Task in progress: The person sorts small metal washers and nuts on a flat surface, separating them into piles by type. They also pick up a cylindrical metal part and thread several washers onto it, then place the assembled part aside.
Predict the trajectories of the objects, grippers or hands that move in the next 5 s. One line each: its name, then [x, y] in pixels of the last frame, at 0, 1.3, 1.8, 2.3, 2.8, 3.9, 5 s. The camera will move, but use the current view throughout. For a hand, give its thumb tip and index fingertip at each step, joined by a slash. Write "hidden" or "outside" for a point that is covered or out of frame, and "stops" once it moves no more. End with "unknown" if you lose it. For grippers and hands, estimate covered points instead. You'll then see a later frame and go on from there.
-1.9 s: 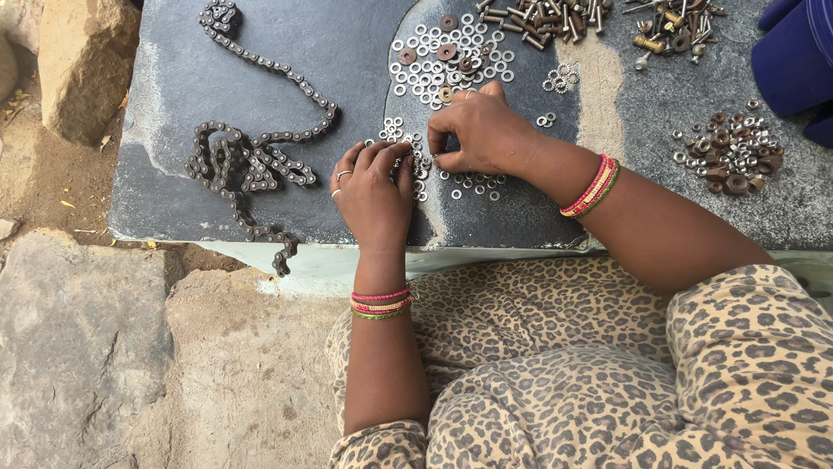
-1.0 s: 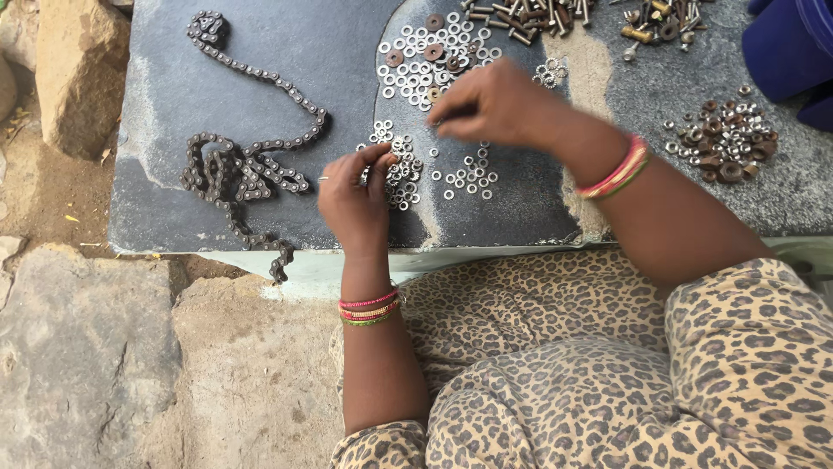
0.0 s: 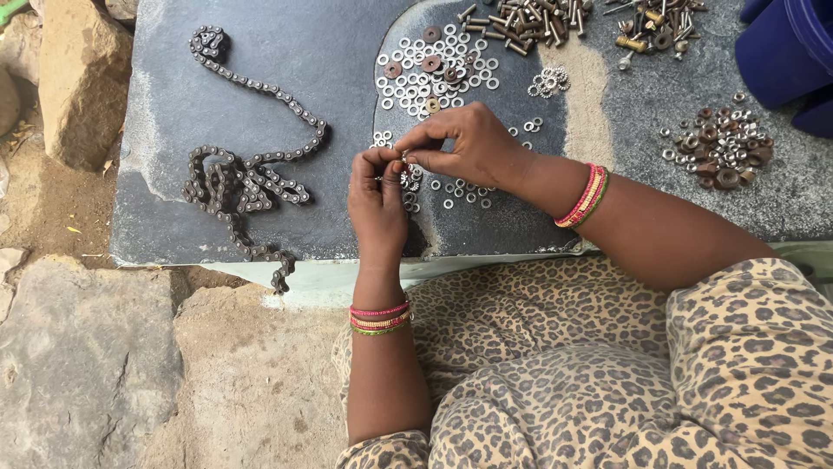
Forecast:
small silver lock washer: [405, 155] [421, 158] [525, 77] hidden hidden hidden hidden
left hand: [398, 160]/[393, 158] [419, 163]/[410, 155] [403, 181]/[392, 163] [389, 173]/[385, 166] [409, 179]/[410, 168] [431, 175]/[432, 165] [342, 184]/[315, 185]
right hand: [410, 162]/[397, 146] [431, 159]/[419, 145] [535, 89]/[524, 75] [428, 178]/[410, 159] [456, 146]/[437, 143] [448, 144]/[443, 133] [450, 173]/[447, 161]

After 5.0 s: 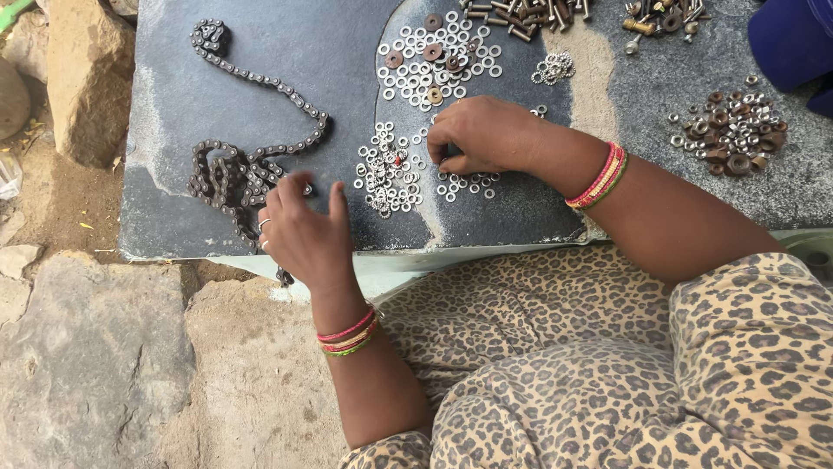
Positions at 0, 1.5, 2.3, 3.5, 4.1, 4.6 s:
small red piece: [398, 162] hidden hidden [332, 192] hidden hidden
left hand: [336, 185]/[309, 186] [400, 168]/[391, 167] [398, 154]/[392, 151] [341, 176]/[339, 176] [382, 179]/[377, 174] [400, 185]/[389, 176]
right hand: [444, 170]/[442, 158] [460, 103]/[466, 79] [437, 126]/[429, 113] [608, 118]/[609, 107] [542, 56]/[542, 40] [435, 139]/[408, 123]

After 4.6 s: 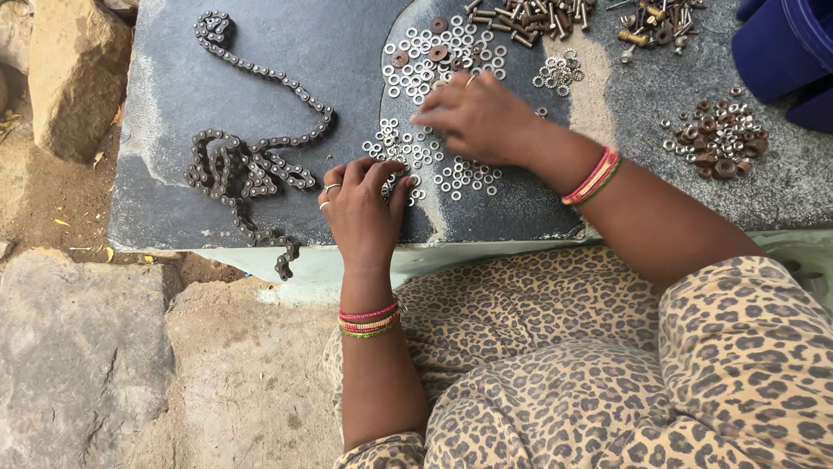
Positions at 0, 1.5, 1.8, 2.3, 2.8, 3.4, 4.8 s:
left hand: [410, 179]/[400, 169] [403, 164]/[401, 157] [380, 165]/[382, 156] [381, 169]/[382, 159] [395, 167]/[390, 163] [406, 185]/[414, 158] [431, 173]/[426, 141]
right hand: [446, 135]/[420, 118] [546, 97]/[526, 97] [514, 166]/[496, 157] [436, 164]/[407, 150] [443, 171]/[418, 165] [436, 154]/[435, 144] [446, 169]/[425, 130]

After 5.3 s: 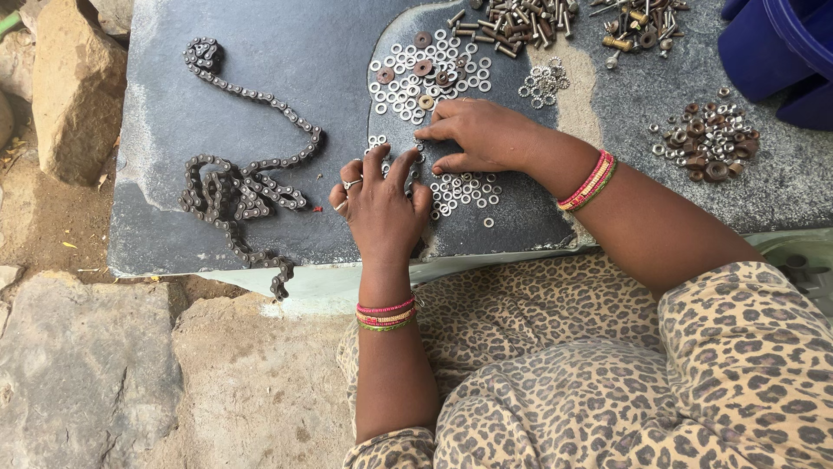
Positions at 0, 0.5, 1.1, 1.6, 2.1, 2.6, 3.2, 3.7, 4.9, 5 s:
left hand: [417, 187]/[414, 155] [419, 186]/[408, 159] [447, 183]/[448, 174] [521, 207]/[469, 150] [463, 197]/[466, 176] [402, 208]/[396, 204] [382, 197]/[386, 182] [363, 211]/[362, 194] [400, 188]/[400, 184] [404, 186]/[403, 181]
right hand: [437, 174]/[418, 133] [441, 158]/[424, 149] [547, 101]/[533, 97] [526, 173]/[514, 165] [433, 156]/[425, 146] [453, 182]/[437, 184] [442, 164]/[416, 153] [446, 193]/[437, 186] [457, 171]/[442, 174] [457, 179]/[447, 184]

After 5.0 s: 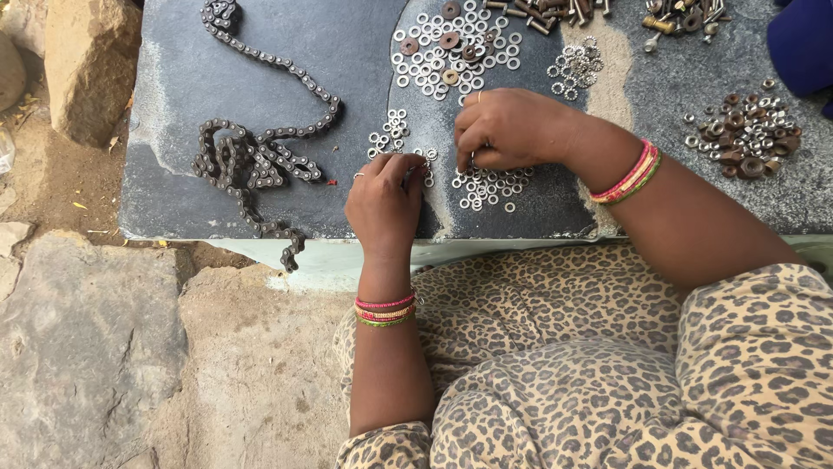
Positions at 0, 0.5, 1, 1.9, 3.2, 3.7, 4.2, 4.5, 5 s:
left hand: [420, 169]/[418, 164] [445, 161]/[446, 156] [420, 157]/[426, 147] [438, 165]/[435, 140] [350, 164]/[340, 127] [380, 173]/[374, 148] [387, 170]/[386, 164] [368, 173]/[376, 154] [379, 164]/[387, 152]
right hand: [475, 165]/[464, 169] [490, 110]/[476, 118] [489, 137]/[473, 136] [456, 162]/[450, 142] [451, 152]/[421, 144] [445, 194]/[447, 181] [437, 195]/[416, 175] [435, 186]/[406, 174] [449, 186]/[419, 182]

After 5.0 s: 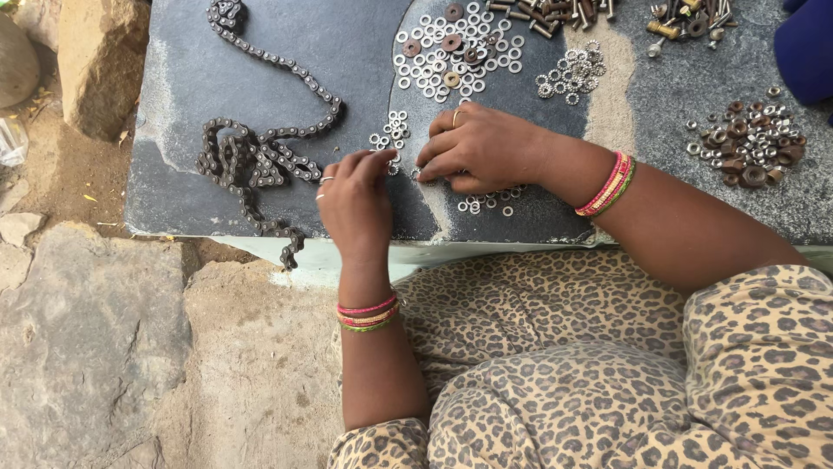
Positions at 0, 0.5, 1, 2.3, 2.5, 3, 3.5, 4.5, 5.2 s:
left hand: [382, 161]/[390, 149] [387, 176]/[387, 173] [429, 166]/[428, 159] [376, 151]/[374, 137] [374, 151]/[371, 138] [404, 147]/[384, 115] [367, 158]/[357, 123] [387, 157]/[379, 105] [360, 155]/[325, 101]
right hand: [451, 183]/[421, 179] [422, 175]/[420, 167] [450, 133]/[437, 133] [535, 92]/[524, 89] [540, 103]/[526, 106] [471, 156]/[442, 153] [444, 132]/[413, 117] [481, 123]/[463, 126] [457, 133]/[431, 124]

